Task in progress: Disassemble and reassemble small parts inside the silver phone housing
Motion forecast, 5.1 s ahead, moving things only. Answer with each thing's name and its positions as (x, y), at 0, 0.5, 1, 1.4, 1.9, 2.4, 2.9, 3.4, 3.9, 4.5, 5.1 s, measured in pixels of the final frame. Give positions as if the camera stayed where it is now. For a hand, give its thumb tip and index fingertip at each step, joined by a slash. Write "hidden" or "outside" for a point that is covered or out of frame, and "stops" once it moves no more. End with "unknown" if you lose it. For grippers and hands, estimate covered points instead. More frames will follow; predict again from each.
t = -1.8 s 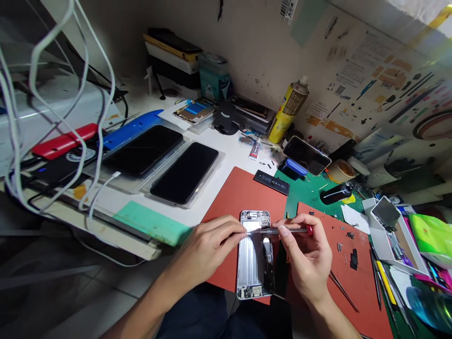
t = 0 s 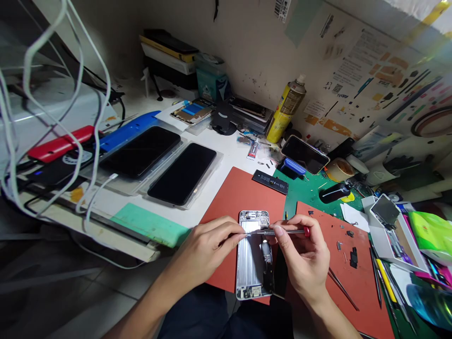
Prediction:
silver screwdriver with red cap: (279, 232) (282, 227) (303, 233) (303, 240) (300, 239) (298, 238) (288, 239) (294, 241) (297, 244) stops
left hand: (241, 234)/(245, 237) (241, 237)/(245, 233) (239, 250)/(262, 246) (244, 259)/(268, 253) (245, 260)/(266, 252) (246, 260)/(268, 253) (247, 263)/(264, 259) (246, 263)/(259, 262) (251, 265)/(263, 258) (250, 265)/(269, 255) (250, 265)/(267, 256)
right hand: (277, 230)/(287, 225) (282, 224)/(292, 219) (298, 230)/(316, 217) (294, 238)/(305, 223) (289, 237)/(296, 225) (287, 239)/(291, 227) (274, 238)/(276, 230) (285, 239)/(284, 239) (293, 248)/(287, 244) (296, 245)/(297, 240) (295, 246)/(296, 241)

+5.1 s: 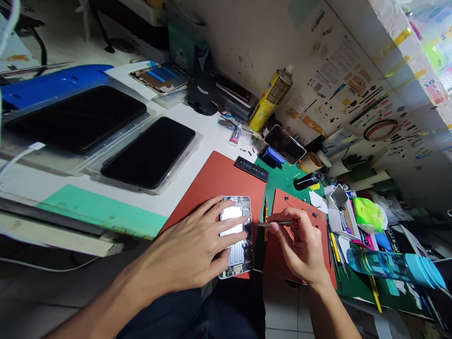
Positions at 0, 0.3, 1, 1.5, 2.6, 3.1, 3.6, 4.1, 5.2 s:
silver screwdriver with red cap: (278, 223) (278, 224) (274, 222) (273, 220) (274, 222) (274, 223) (274, 222) (296, 226) (288, 243)
gold screwdriver: (266, 218) (266, 218) (266, 218) (266, 218) (266, 218) (266, 218) (266, 218) (266, 218) (281, 200)
left hand: (231, 247)/(248, 238) (230, 247)/(248, 239) (231, 247)/(237, 245) (232, 248)/(240, 244) (231, 248)/(239, 244) (230, 246)/(238, 243) (230, 247)/(239, 242) (220, 240)/(246, 222) (222, 230)/(239, 222)
right hand: (276, 226)/(277, 221) (276, 227)/(275, 221) (262, 223)/(265, 221) (267, 220)/(266, 222) (265, 223)/(266, 225) (264, 224)/(265, 225) (269, 221)/(269, 223) (293, 234)/(292, 238) (284, 200)/(282, 203)

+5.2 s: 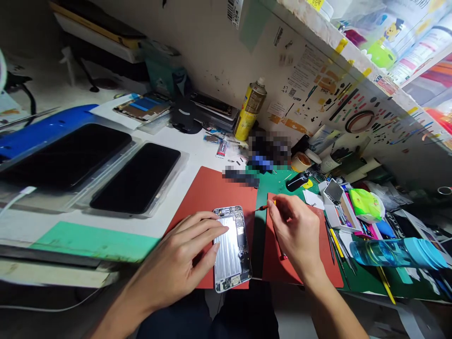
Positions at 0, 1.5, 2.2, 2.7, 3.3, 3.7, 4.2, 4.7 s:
gold screwdriver: (270, 204) (251, 201) (249, 202) (248, 202) (249, 201) (247, 204) (244, 203) (247, 205)
left hand: (214, 243)/(231, 232) (218, 238)/(228, 221) (217, 236)/(228, 221) (217, 235)/(228, 220) (218, 235)/(229, 220) (218, 235)/(225, 225) (217, 237)/(225, 233) (219, 236)/(224, 232)
right hand: (271, 204)/(270, 207) (252, 199)/(251, 193) (250, 201)/(248, 194) (249, 202)/(248, 195) (247, 199)/(249, 194) (246, 209)/(236, 200) (241, 207)/(228, 197) (246, 207)/(237, 199)

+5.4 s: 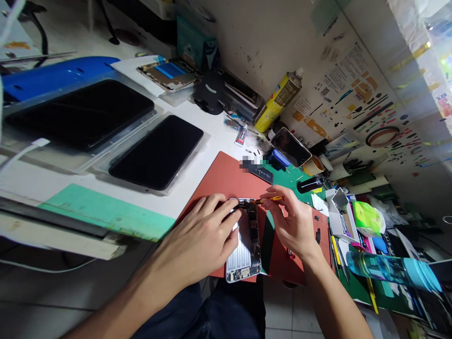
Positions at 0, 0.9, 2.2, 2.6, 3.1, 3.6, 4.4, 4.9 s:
left hand: (235, 226)/(241, 214) (235, 226)/(239, 219) (236, 226)/(241, 217) (236, 225)/(240, 219) (234, 226)/(241, 219) (234, 227)/(237, 223) stops
right hand: (269, 203)/(265, 193) (269, 201)/(264, 193) (269, 200)/(266, 192) (266, 198)/(264, 193) (261, 197)/(260, 195) (264, 197)/(256, 193) (262, 198)/(257, 194) (259, 193)/(257, 193)

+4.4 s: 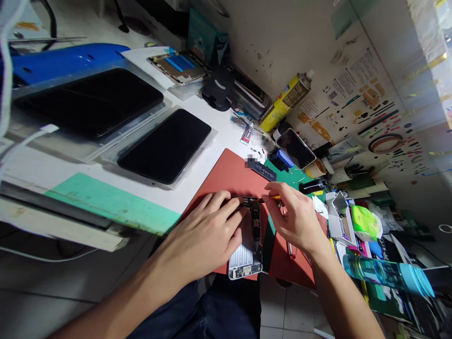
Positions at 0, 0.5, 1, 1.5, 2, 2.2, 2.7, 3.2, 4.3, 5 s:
gold screwdriver: (272, 198) (272, 195) (272, 195) (272, 196) (272, 196) (272, 196) (273, 195) (273, 196) (286, 212) (274, 202)
left hand: (237, 224)/(240, 220) (239, 224)/(241, 219) (238, 223)/(241, 220) (238, 224)/(238, 223) (238, 223)/(239, 222) (238, 223)/(240, 222) (238, 223)/(240, 220) (237, 224)/(244, 216) (239, 223)/(249, 208) (238, 223)/(251, 208)
right hand: (268, 197)/(263, 193) (265, 192)/(263, 192) (265, 193)/(262, 193) (265, 193)/(260, 190) (266, 194)/(260, 189) (264, 195)/(260, 189) (266, 192)/(262, 192) (266, 192)/(260, 191) (291, 220)/(282, 223) (292, 227)/(286, 231)

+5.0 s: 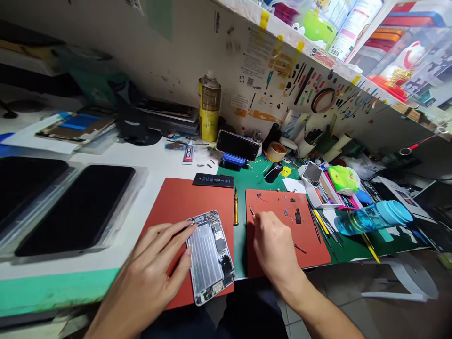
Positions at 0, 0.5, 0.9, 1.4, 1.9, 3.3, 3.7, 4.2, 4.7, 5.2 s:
silver screwdriver with red cap: (254, 216) (259, 228) (268, 223) (249, 219) (238, 224) (229, 227) (229, 228) (225, 226) (261, 231) (259, 228)
left hand: (189, 249)/(199, 228) (188, 249)/(198, 230) (184, 248)/(196, 230) (179, 249)/(182, 260) (179, 249)/(166, 279) (185, 252)/(191, 254) (184, 252)/(191, 255) (183, 250)/(193, 255) (106, 259)/(104, 224) (97, 246)/(68, 210)
right hand: (260, 222)/(255, 229) (266, 236)/(264, 244) (271, 223)/(272, 227) (248, 217)/(253, 196) (236, 228)/(234, 215) (226, 231)/(220, 231) (225, 231)/(221, 234) (223, 228)/(219, 235) (262, 221)/(272, 219) (261, 217)/(269, 219)

